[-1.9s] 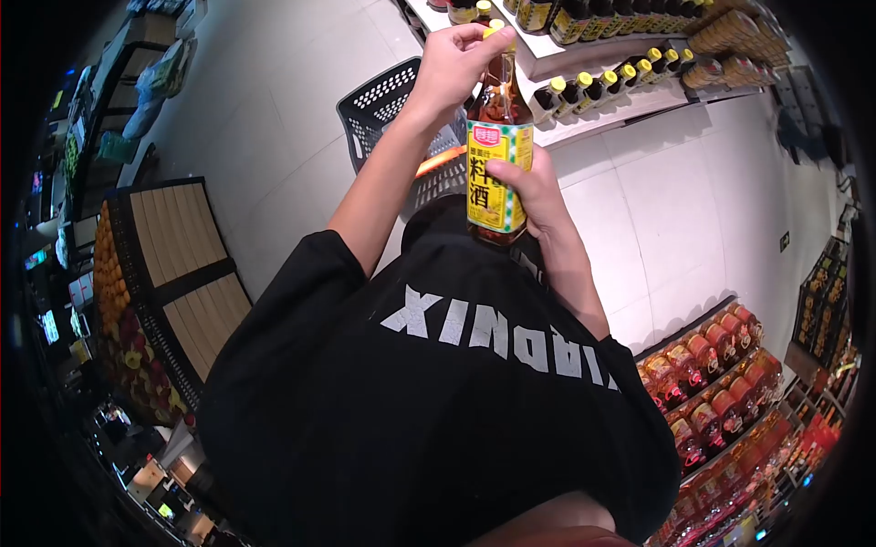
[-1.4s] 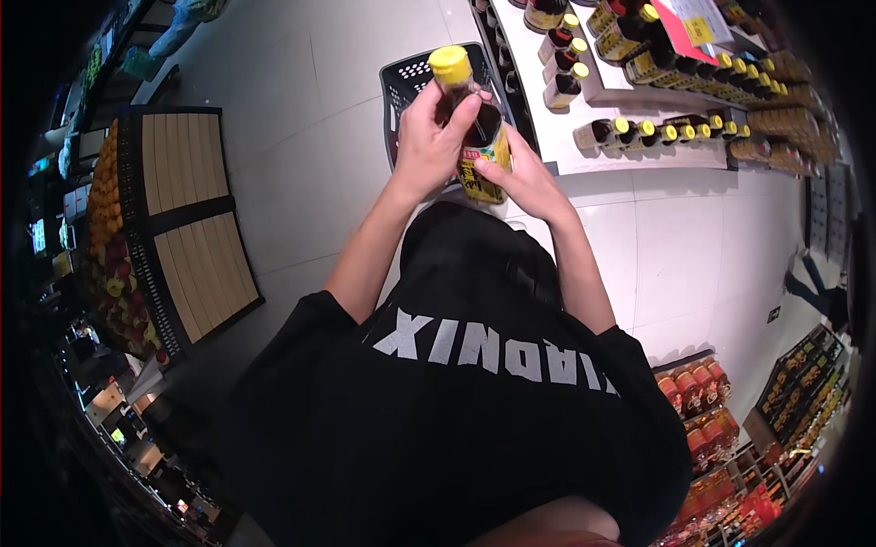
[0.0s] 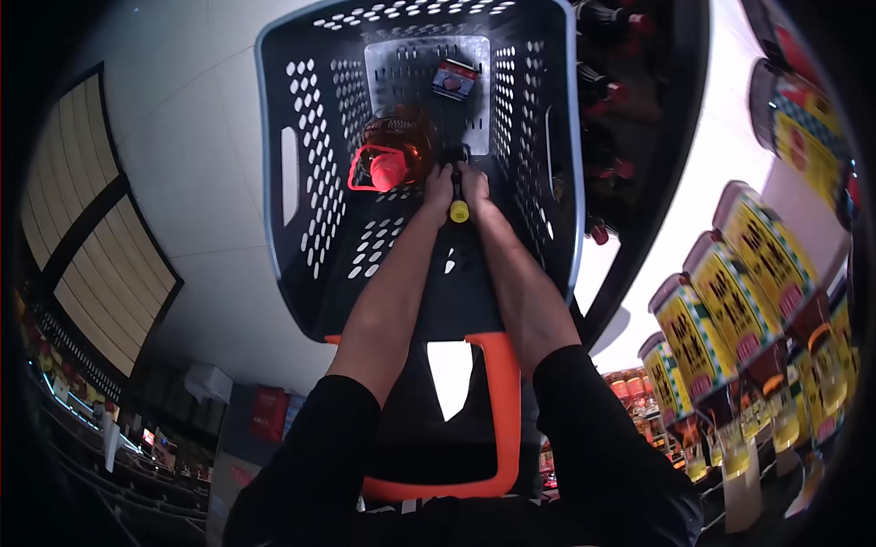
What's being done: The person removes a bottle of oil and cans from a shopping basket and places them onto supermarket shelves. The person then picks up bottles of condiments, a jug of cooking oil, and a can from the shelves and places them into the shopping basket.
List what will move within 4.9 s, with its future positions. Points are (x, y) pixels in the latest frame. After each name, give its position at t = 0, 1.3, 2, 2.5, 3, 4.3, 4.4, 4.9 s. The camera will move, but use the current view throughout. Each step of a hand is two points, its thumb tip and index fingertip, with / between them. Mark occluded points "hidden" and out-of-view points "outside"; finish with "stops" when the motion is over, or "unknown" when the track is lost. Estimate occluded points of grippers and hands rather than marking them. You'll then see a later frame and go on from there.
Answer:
yellow-capped cooking wine bottle: (457, 178) (479, 227) (469, 333) (417, 236) outside hidden hidden hidden
gray shopping basket with orange handle: (422, 171) (422, 171) (409, 192) (407, 67) outside outside stops
left hand: (447, 164)/(445, 163) (463, 340)/(469, 327) (427, 478)/(415, 472) (417, 450)/(391, 438) (330, 399)/(274, 302) unknown
right hand: (457, 160)/(460, 161) (466, 353)/(460, 331) (460, 466)/(465, 457) (449, 464)/(477, 456) (438, 368)/(505, 323) (723, 240)/(680, 224) (839, 251)/(806, 203) unknown

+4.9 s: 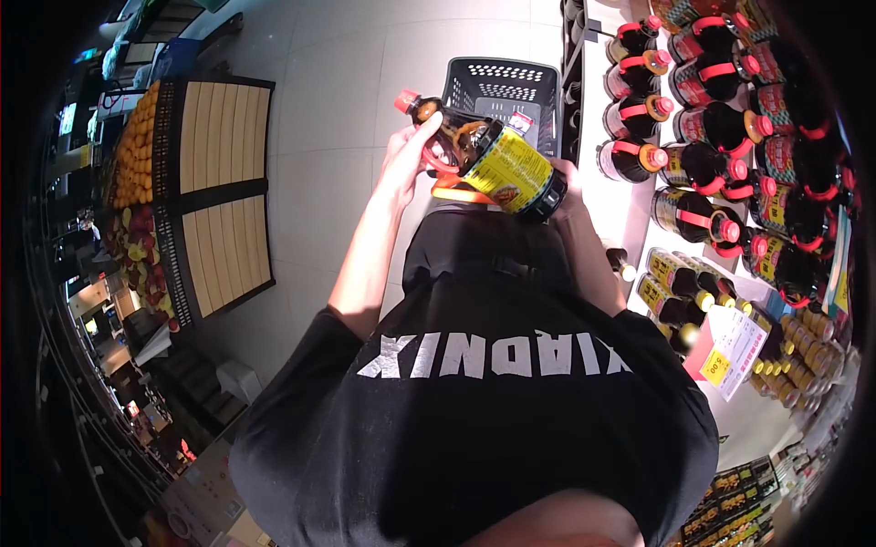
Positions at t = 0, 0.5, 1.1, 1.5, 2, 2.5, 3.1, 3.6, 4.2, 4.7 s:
yellow-capped cooking wine bottle: hidden hidden hidden hidden hidden (510, 154) (510, 154) (510, 154) (512, 134) (516, 114)
gray shopping basket with orange handle: (502, 109) (502, 109) (502, 109) (502, 109) (502, 109) (502, 109) (502, 109) (483, 72) (482, 63) (481, 44)
dark soy sauce bottle with red cap and yellow label: (495, 160) (465, 127) (480, 137) (494, 131) (521, 119) (520, 132) (520, 137) (520, 137) (525, 122) (528, 104)
left hand: (436, 118)/(438, 131) (432, 123)/(427, 120) (454, 119)/(462, 123) (486, 121)/(494, 132) (508, 126)/(516, 133) (518, 167)/(512, 167) (506, 169)/(505, 166) (471, 201)/(460, 191) (470, 167)/(475, 160) (484, 119)/(473, 117)
right hand: (552, 159)/(519, 155) (501, 128)/(475, 128) (487, 121)/(482, 128) (478, 132)/(488, 139) (518, 127)/(531, 128) (522, 141)/(529, 136) (507, 153)/(519, 142) (485, 203)/(487, 188) (486, 167)/(496, 162) (495, 125)/(506, 123)

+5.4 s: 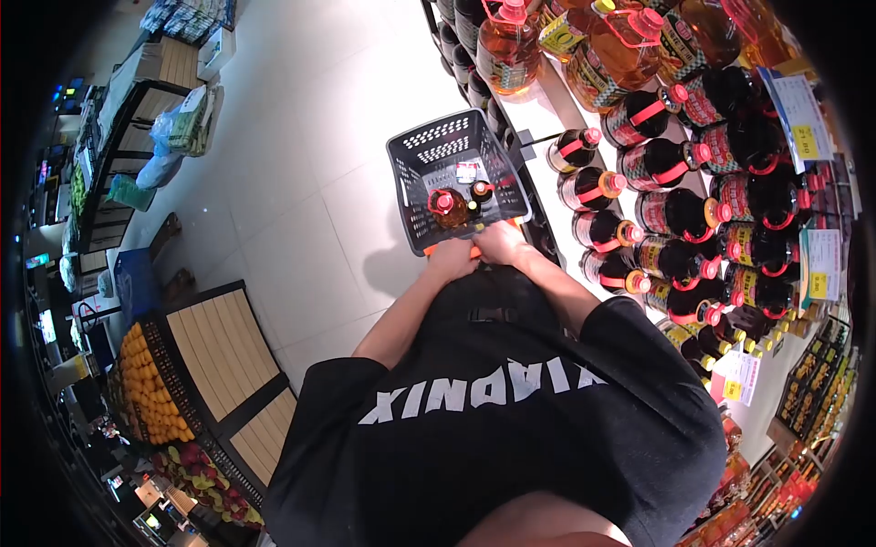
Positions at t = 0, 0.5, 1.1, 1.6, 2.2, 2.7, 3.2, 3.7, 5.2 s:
yellow-capped cooking wine bottle: (472, 206) (461, 180) (451, 149) (444, 130) (433, 107) (419, 85) (405, 59) (390, 38) outside
gray shopping basket with orange handle: (456, 182) (444, 149) (430, 116) (423, 97) (410, 83) (399, 59) (384, 40) (378, 23) outside
dark soy sauce bottle with red cap and yellow label: (480, 190) (469, 164) (457, 134) (450, 117) (438, 95) (427, 75) (412, 53) (400, 33) (421, 4)
left hand: (476, 260)/(468, 251) (458, 214)/(451, 207) (438, 157)/(438, 154) (424, 118)/(422, 117) (415, 87)/(415, 88) (392, 50)/(393, 52) (373, 20)/(374, 21) (349, 0)/(349, 3) outside
right hand: (483, 254)/(485, 248) (469, 203)/(471, 201) (444, 147)/(451, 146) (431, 115)/(439, 115) (421, 78)/(426, 80) (398, 47)/(403, 50) (381, 14)/(385, 16) outside outside

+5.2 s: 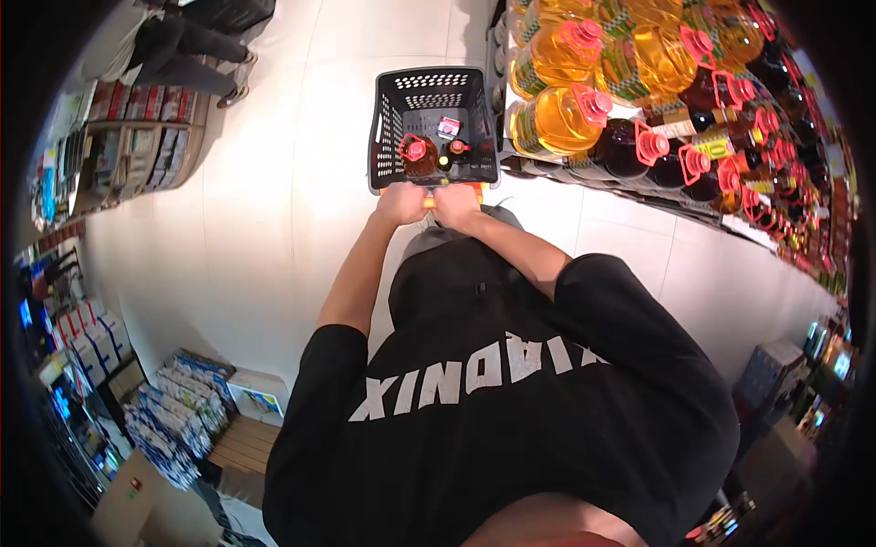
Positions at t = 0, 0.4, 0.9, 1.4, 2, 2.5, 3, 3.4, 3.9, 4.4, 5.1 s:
yellow-capped cooking wine bottle: (443, 160) (449, 161) (449, 161) (449, 161) (449, 161) (449, 161) (449, 161) (449, 161) (449, 161) (449, 161) (447, 142)
gray shopping basket with orange handle: (434, 130) (420, 153) (420, 153) (420, 153) (420, 153) (420, 153) (420, 153) (420, 153) (420, 153) (420, 153) (429, 119)
dark soy sauce bottle with red cap and yellow label: (457, 149) (460, 151) (460, 151) (460, 151) (460, 151) (460, 151) (460, 151) (460, 151) (460, 151) (460, 151) (457, 130)
yellow corn oil jug with red cap: (558, 120) (558, 120) (558, 120) (544, 139) (469, 143) (479, 129) (422, 91) (437, 86) (440, 105) (451, 88) (430, 76)
left hand: (424, 208)/(418, 204) (443, 194)/(446, 182) (583, 140)/(579, 125) (603, 82)/(582, 86) (634, 57)/(570, 53) (561, 63)/(538, 68) (419, 71)/(410, 72) (415, 89)/(412, 90) (413, 119)/(414, 117) (405, 195)/(422, 191) (443, 166)/(438, 163)
right hand: (436, 209)/(445, 206) (447, 191)/(456, 185) (552, 175)/(530, 175) (566, 179)/(538, 185) (492, 219)/(465, 202) (468, 199)/(441, 174) (430, 127)/(419, 114) (438, 113)/(426, 114) (409, 113)/(408, 119) (455, 205)/(461, 183) (460, 163)/(463, 162)

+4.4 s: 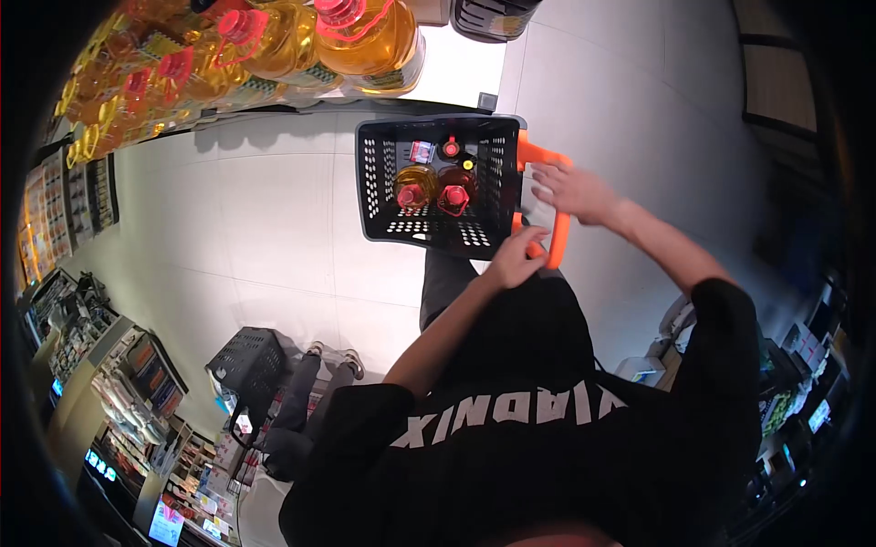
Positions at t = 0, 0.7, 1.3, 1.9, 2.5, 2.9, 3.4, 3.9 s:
yellow-capped cooking wine bottle: (467, 164) (442, 164) (371, 169) (316, 168) (278, 167) (261, 167) (234, 168) (212, 167)
gray shopping basket with orange handle: (441, 182) (411, 180) (337, 175) (289, 176) (257, 177) (244, 175) (222, 170) (204, 172)
dark soy sauce bottle with red cap and yellow label: (450, 149) (425, 150) (362, 153) (312, 151) (279, 151) (262, 151) (237, 152) (216, 154)
yellow corn oil jug with red cap: (413, 186) (395, 211) (295, 240) (229, 223) (187, 203) (169, 205) (149, 214) (132, 206)
left hand: (543, 253)/(538, 230) (522, 210)/(513, 211) (345, 242)/(343, 237) (263, 219)/(261, 220) (210, 214)/(211, 216) (190, 212)/(192, 215) (162, 207)/(165, 208) (143, 206)/(145, 207)
right hand: (569, 205)/(544, 192) (522, 190)/(518, 185) (384, 196)/(381, 188) (281, 197)/(281, 187) (202, 210)/(206, 202) (182, 211)/(185, 207) (160, 205)/(162, 201) (138, 204)/(140, 201)

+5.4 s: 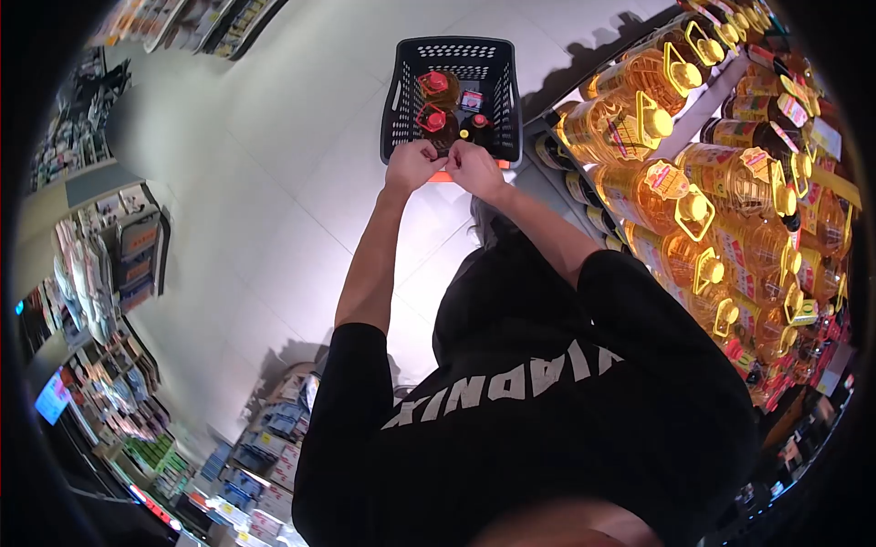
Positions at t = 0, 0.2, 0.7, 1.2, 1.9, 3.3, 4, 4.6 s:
yellow-capped cooking wine bottle: (464, 134) (463, 106) (460, 44) (497, 5) outside outside hidden hidden
gray shopping basket with orange handle: (452, 104) (456, 76) (467, 20) outside outside outside hidden hidden
dark soy sauce bottle with red cap and yellow label: (478, 126) (480, 99) (477, 41) (511, 5) outside outside hidden hidden
yellow corn oil jug with red cap: (439, 90) (448, 59) (452, 5) outside outside outside hidden hidden
left hand: (446, 162)/(434, 157) (438, 137)/(430, 127) (451, 71)/(448, 64) (473, 8)/(475, 7) outside outside outside unknown
right hand: (452, 161)/(457, 158) (445, 135)/(450, 133) (459, 70)/(464, 70) (490, 13)/(495, 22) outside outside unknown

